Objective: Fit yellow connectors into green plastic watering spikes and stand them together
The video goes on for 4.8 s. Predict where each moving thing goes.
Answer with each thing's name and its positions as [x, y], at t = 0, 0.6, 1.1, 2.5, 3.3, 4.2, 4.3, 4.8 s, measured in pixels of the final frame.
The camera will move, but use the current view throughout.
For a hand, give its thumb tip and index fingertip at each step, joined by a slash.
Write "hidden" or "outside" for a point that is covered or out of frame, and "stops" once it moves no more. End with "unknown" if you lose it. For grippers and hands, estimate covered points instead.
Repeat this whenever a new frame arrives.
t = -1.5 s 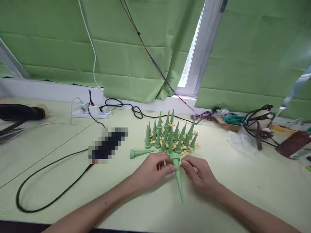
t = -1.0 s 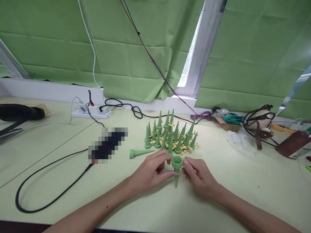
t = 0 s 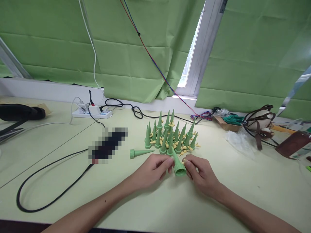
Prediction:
green watering spike: [178, 164] [174, 165] [174, 168] [173, 163] [173, 167] [173, 165] [172, 165] [168, 160]
yellow valve connector: [184, 162] [179, 168] [178, 167] [178, 166] [178, 170] [175, 170] [175, 170] [167, 161]
left hand: [174, 158]/[166, 175] [177, 167]/[168, 173] [176, 174]/[176, 173] [173, 162]/[166, 173] [175, 165]/[166, 175] [176, 161]/[172, 171] [176, 159]/[175, 168] [172, 153]/[172, 158]
right hand: [185, 161]/[189, 174] [182, 164]/[184, 175] [180, 164]/[189, 177] [175, 165]/[188, 176] [178, 172]/[190, 180] [173, 177]/[184, 181] [173, 179]/[180, 180] [180, 161]/[180, 165]

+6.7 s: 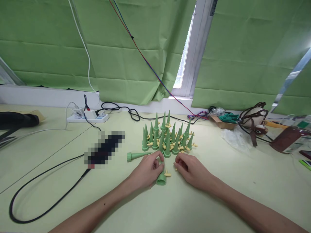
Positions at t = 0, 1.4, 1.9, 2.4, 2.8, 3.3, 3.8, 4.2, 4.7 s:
yellow connector piece: hidden [178, 155] [173, 162] [174, 166] [172, 166] [173, 163] [173, 164] [175, 163] [175, 161]
left hand: [165, 164]/[163, 165] [167, 159]/[165, 167] [169, 161]/[169, 160] [168, 162]/[171, 169] [169, 162]/[170, 169] [169, 161]/[172, 167] [168, 161]/[168, 169] [166, 157]/[164, 164] [170, 171]/[165, 168]
right hand: [178, 164]/[179, 168] [184, 157]/[180, 157] [177, 163]/[174, 163] [175, 168]/[171, 168] [173, 169]/[172, 166] [174, 164]/[172, 164] [175, 165]/[173, 167] [175, 164]/[175, 165] [177, 162]/[175, 164]

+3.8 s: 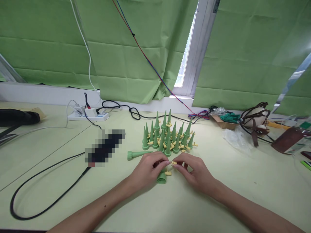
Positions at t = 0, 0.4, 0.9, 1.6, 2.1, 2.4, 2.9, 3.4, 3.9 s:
green watering spike: [162, 175] [162, 175] [163, 172] [163, 168] [163, 161] stops
yellow valve connector: [168, 173] [168, 173] [170, 175] [170, 170] [170, 165] [169, 165] [169, 164] stops
yellow connector piece: [173, 163] [175, 162] [176, 160] [177, 158] [178, 158] [178, 158] [178, 158] [177, 160] [177, 161]
left hand: [168, 160]/[169, 168] [167, 156]/[164, 163] [170, 170]/[166, 167] [169, 170]/[170, 167] [167, 166]/[170, 147] [168, 167]/[168, 157] [169, 164]/[167, 168] [169, 164]/[168, 167] [168, 162]/[168, 165]
right hand: [175, 164]/[174, 166] [176, 163]/[175, 164] [178, 161]/[176, 163] [178, 159]/[176, 161] [179, 159]/[178, 161] [178, 158]/[177, 161] [178, 159]/[177, 161] [178, 161]/[177, 164] [178, 162]/[177, 165]

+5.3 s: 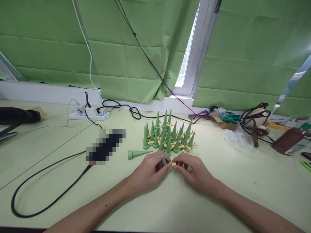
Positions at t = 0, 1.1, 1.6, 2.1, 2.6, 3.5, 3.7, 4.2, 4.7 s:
right hand: [175, 165]/[172, 167] [173, 168]/[171, 163] [174, 166]/[176, 174] [174, 168]/[173, 170] [173, 170]/[173, 168] [174, 168]/[173, 170] [174, 168]/[175, 173] [174, 170]/[175, 171] [174, 169]/[175, 175]

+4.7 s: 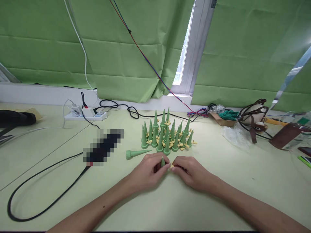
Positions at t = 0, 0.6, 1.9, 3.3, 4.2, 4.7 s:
green watering spike: [163, 163] [163, 163] [163, 164] [152, 147] [154, 124] [153, 125]
yellow valve connector: hidden hidden [170, 167] [159, 147] hidden hidden
yellow connector piece: [172, 166] [172, 166] [172, 167] [162, 146] hidden hidden
left hand: [169, 164]/[168, 170] [169, 164]/[168, 169] [169, 168]/[168, 171] [158, 149]/[156, 151] [160, 126]/[156, 122] [161, 125]/[153, 125]
right hand: [173, 167]/[174, 173] [173, 168]/[174, 171] [173, 168]/[173, 172] [175, 162]/[174, 160] [175, 165]/[174, 169] [174, 165]/[173, 170]

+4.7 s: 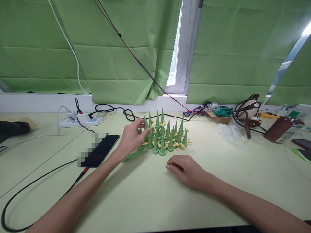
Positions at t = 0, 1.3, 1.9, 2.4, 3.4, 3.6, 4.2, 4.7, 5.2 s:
green watering spike: [133, 156] [138, 154] [143, 161] [160, 158] [156, 156] [157, 157] [159, 158] stops
left hand: [153, 128]/[147, 127] [139, 151]/[137, 152] [136, 162]/[138, 167] [162, 156]/[162, 156] [160, 158]/[156, 160] [162, 157]/[160, 156] [163, 158]/[159, 160] [164, 159]/[154, 163] [163, 158]/[155, 164]
right hand: [168, 166]/[168, 171] [174, 158]/[173, 161] [172, 164]/[173, 166] [172, 164]/[174, 166] [172, 167]/[171, 167] [172, 167]/[171, 167] [173, 165]/[173, 166] [173, 165]/[172, 166] [173, 165]/[172, 169]

